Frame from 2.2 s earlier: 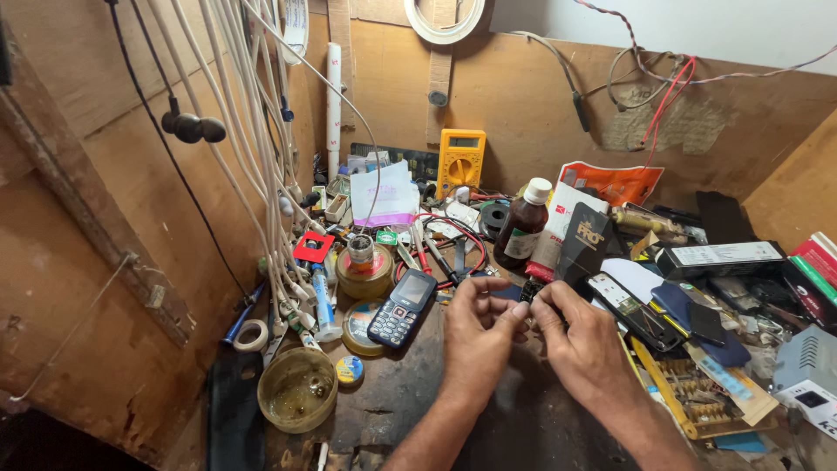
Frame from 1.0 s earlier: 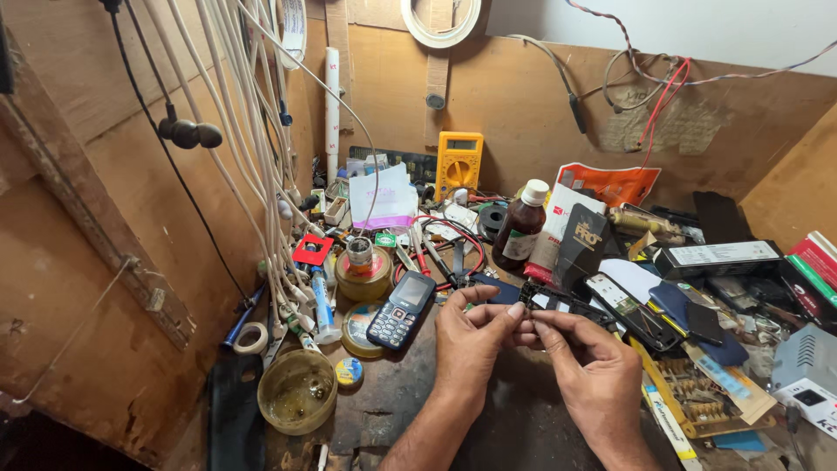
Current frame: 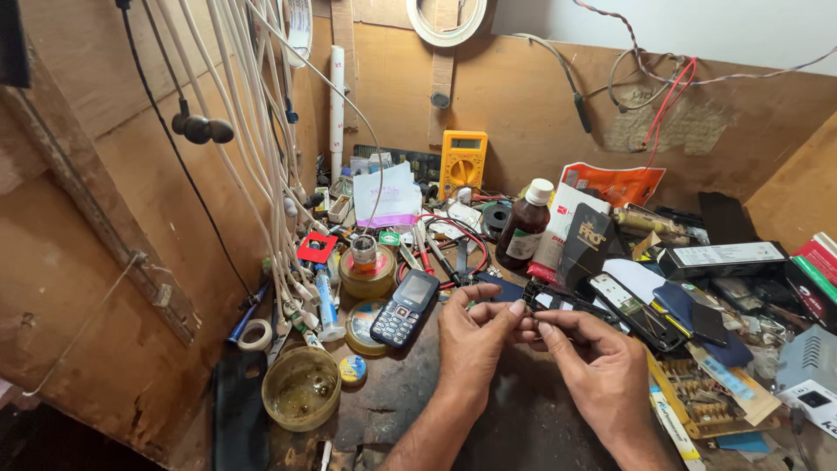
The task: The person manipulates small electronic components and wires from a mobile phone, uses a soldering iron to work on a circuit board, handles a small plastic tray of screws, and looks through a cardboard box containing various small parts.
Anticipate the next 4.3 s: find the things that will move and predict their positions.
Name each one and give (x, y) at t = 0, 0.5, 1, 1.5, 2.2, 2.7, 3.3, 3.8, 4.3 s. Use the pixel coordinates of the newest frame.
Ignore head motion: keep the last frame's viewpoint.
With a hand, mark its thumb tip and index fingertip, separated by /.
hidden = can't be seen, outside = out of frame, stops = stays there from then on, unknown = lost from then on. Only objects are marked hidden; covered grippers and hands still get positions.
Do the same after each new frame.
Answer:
black and orange screwdriver: hidden hidden hidden (596, 370) (594, 358) (571, 380) (590, 401) stops
slim yellow screwdriver: hidden hidden (632, 357) (632, 357) (632, 357) (632, 357) (632, 357) (635, 342) (652, 370)
left hand: (517, 304)/(495, 289) (526, 320)/(520, 300) (455, 289)/(458, 274) (467, 315)/(463, 297) (503, 326)/(506, 307) (539, 322)/(544, 309) (579, 362)/(592, 336) (545, 318)/(556, 305) (541, 317)/(555, 305)
right hand: (546, 329)/(537, 317) (548, 327)/(552, 328) (535, 343)/(537, 335) (624, 343)/(627, 335) (600, 378)/(615, 362) (570, 395)/(585, 380) (655, 388)/(671, 387) (641, 368)/(655, 373) (664, 400)/(682, 398)

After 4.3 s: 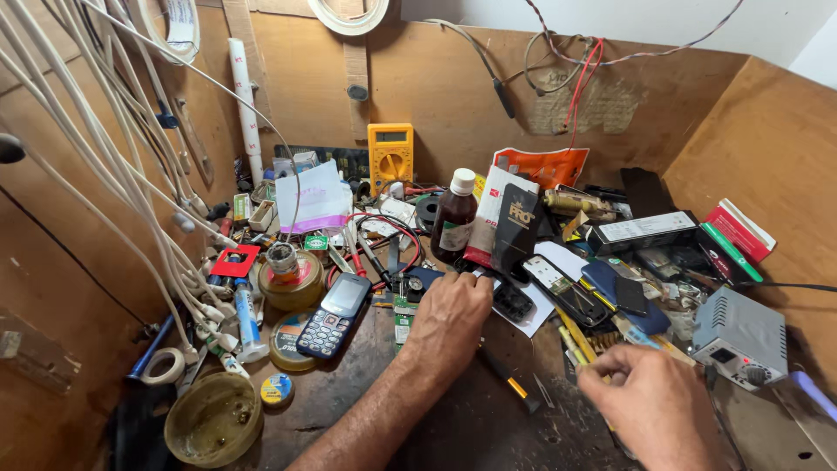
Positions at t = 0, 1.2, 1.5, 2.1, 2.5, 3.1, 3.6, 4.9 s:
black phone front housing with white keypad backing: (566, 290) (566, 290) (564, 291) (569, 287) (518, 347) (451, 345) (457, 350) (409, 344)
slim yellow screwdriver: (573, 347) (528, 348) stops
left hand: (466, 308)/(478, 294) (505, 328)/(502, 319) (505, 336)/(505, 327) (511, 359)/(516, 337) (477, 325)/(470, 318) (439, 362)/(433, 337) (442, 372)/(430, 349) (410, 345)/(418, 328)
right hand: (584, 375)/(602, 370) (616, 306)/(620, 297) (575, 310)/(595, 283) (568, 314)/(602, 279) (534, 386)/(542, 327) (497, 340)/(499, 314) (483, 327)/(478, 306) (611, 308)/(603, 299)

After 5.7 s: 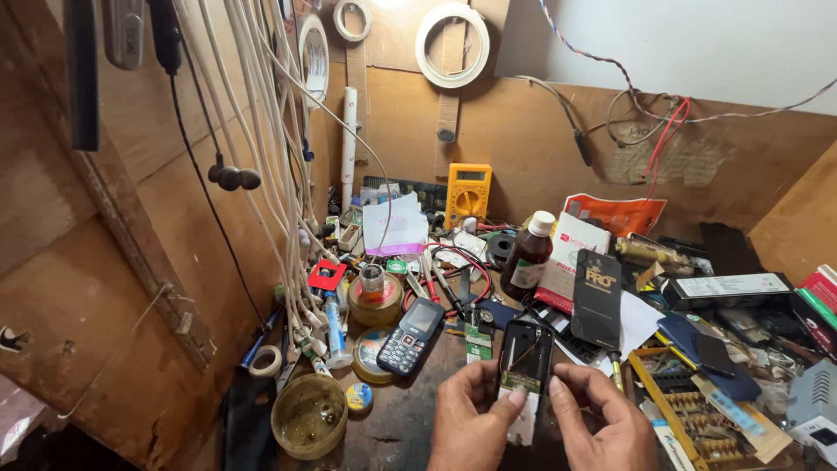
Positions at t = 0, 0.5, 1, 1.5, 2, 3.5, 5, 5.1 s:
black phone front housing with white keypad backing: (522, 385) (541, 394) (439, 260) (458, 261) (461, 276) stops
black and orange screwdriver: (580, 417) (580, 417) (580, 417) (580, 417) (586, 374) (615, 345) stops
tan card with blue strip: (741, 420) (741, 420) (741, 420) (741, 420) (741, 420) (741, 420) (763, 425) (764, 424)
left hand: (520, 395)/(515, 370) (534, 411)/(525, 373) (459, 280)/(415, 261) (461, 288)/(435, 269) (496, 303)/(486, 282) (649, 456)/(672, 443) (645, 428)/(649, 420) (644, 428)/(649, 420)
right hand: (556, 384)/(557, 370) (566, 384)/(568, 373) (590, 379)/(594, 363) (569, 419)/(592, 396) (571, 397)/(590, 391) (738, 450)/(774, 439) (777, 427)/(793, 421) (782, 424)/(797, 419)

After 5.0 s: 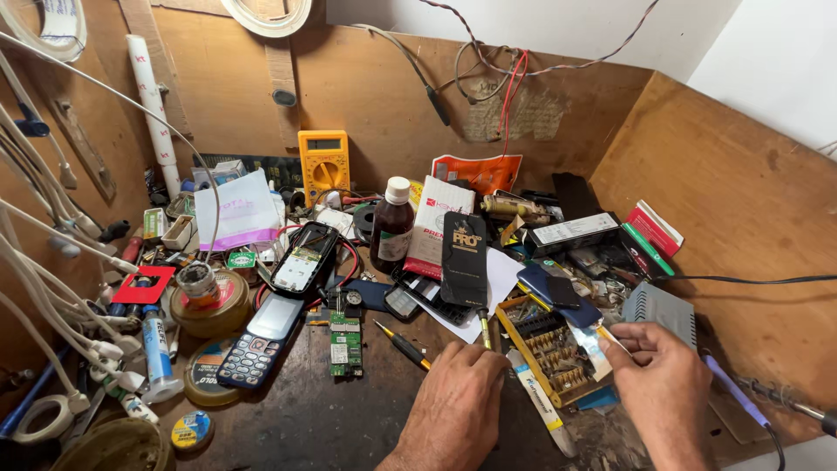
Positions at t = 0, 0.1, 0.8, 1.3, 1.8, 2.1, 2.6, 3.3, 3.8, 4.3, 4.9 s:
black phone rear housing: (433, 298) (433, 298) (433, 298) (433, 298) (433, 298) (406, 283) (408, 285) (386, 278) (396, 275) (407, 272) (407, 276)
yellow plastic tray of bits: (555, 348) (555, 348) (546, 340) (548, 338) (553, 338) (548, 340) (553, 338) (563, 328) (563, 326) (561, 322) (554, 323)
black PRO screen protector pack: (464, 259) (464, 259) (464, 259) (464, 259) (464, 250) (458, 223) stops
red and white box: (435, 226) (435, 226) (435, 226) (435, 226) (435, 226) (427, 212) stops
white paper sheet: (497, 279) (497, 279) (497, 279) (497, 279) (497, 279) (496, 264) (489, 268) (489, 266) (488, 265) (484, 271) (469, 275)
flat white and yellow blade tool: (539, 398) (539, 398) (539, 398) (539, 398) (539, 398) (539, 398) (539, 398) (539, 398) (539, 398) (539, 398) (518, 408)
tan card with blue strip: (595, 345) (596, 344) (582, 335) (582, 335) (582, 335) (582, 335) (587, 336) (594, 332) (595, 331) (592, 328) (584, 329)
left hand: (498, 380)/(502, 370) (498, 380)/(502, 370) (483, 400)/(499, 362) (472, 362)/(483, 334) (479, 336)/(474, 317) (458, 294)/(464, 271) (462, 321)/(463, 308) (439, 290)/(443, 287) (434, 285)/(439, 283) (452, 307)/(460, 296) (492, 394)/(498, 378)
right hand: (605, 344)/(616, 336) (609, 340)/(619, 332) (528, 369)/(585, 317) (531, 372)/(601, 322) (535, 374)/(604, 325) (535, 375)/(604, 323) (544, 369)/(612, 328) (557, 349)/(626, 331) (556, 346)/(624, 332) (553, 346)/(622, 326) (542, 350)/(610, 329)

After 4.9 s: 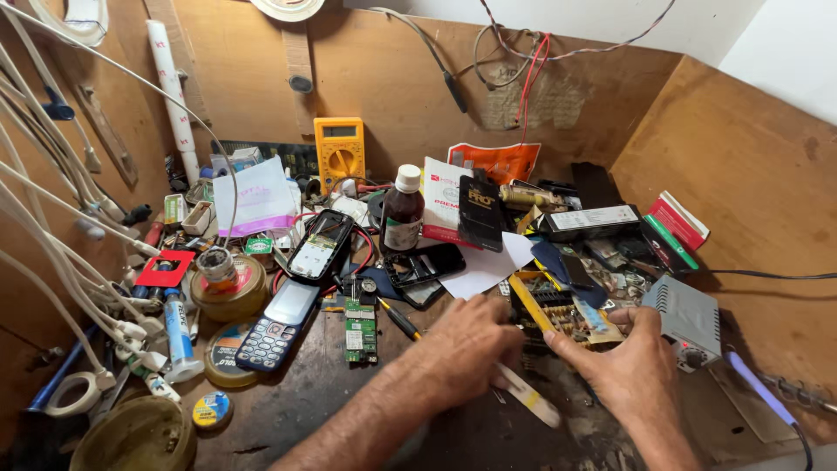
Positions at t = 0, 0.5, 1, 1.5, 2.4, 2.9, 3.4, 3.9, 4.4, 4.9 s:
tiny wired electronic component: hidden hidden hidden hidden (490, 352) (424, 318) (415, 328) (403, 339) (424, 344) (421, 352)
yellow plastic tray of bits: (565, 311) (560, 315) (539, 317) stops
flat white and yellow blade tool: (526, 394) (513, 356) (418, 339) stops
tan card with blue strip: (595, 319) (590, 320) (568, 317) stops
left hand: (500, 380)/(507, 365) (498, 320)/(506, 313) (464, 311)/(470, 309) (469, 312)/(476, 309) (472, 346)/(488, 334) (414, 310)/(414, 302) (387, 326)/(384, 309) (393, 344)/(380, 333) (389, 348)/(390, 338) (397, 359)/(387, 334)
right hand: (553, 340)/(624, 323) (544, 339)/(619, 326) (580, 401)/(585, 392) (568, 434)/(575, 427) (512, 354)/(504, 359) (430, 323)/(434, 329) (416, 346)/(428, 326) (435, 349)/(433, 330) (437, 347)/(433, 344) (433, 351)/(431, 351)

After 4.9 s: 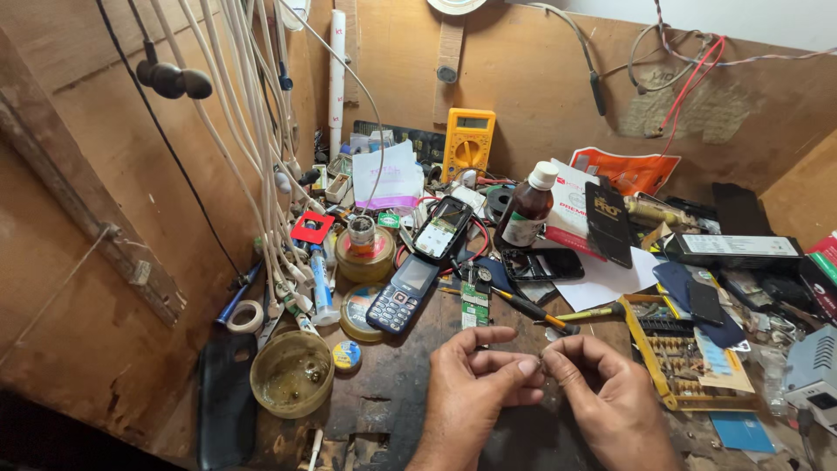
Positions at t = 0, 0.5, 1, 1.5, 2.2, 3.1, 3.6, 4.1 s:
tiny wired electronic component: (541, 358) (560, 347) (543, 367) (547, 370) (543, 364) (537, 375) (541, 370) (542, 369)
right hand: (552, 360)/(547, 359) (572, 358)/(565, 352) (563, 377)/(556, 362) (565, 378)/(561, 365) (565, 379)/(557, 355) (547, 382)/(555, 374) (560, 380)/(553, 364) (556, 383)/(554, 364)

